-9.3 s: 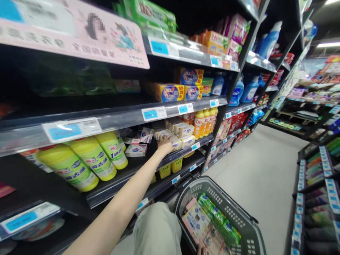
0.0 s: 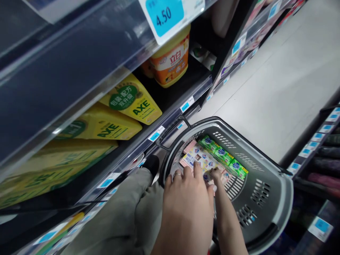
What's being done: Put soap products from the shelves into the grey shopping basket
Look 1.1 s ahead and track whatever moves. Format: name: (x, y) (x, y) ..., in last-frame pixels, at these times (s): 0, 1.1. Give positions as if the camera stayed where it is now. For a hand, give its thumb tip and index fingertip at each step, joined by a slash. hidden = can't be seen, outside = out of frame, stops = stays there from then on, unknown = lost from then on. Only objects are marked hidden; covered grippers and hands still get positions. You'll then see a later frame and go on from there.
left hand: (205, 184)/(196, 164) (210, 188)/(203, 167)

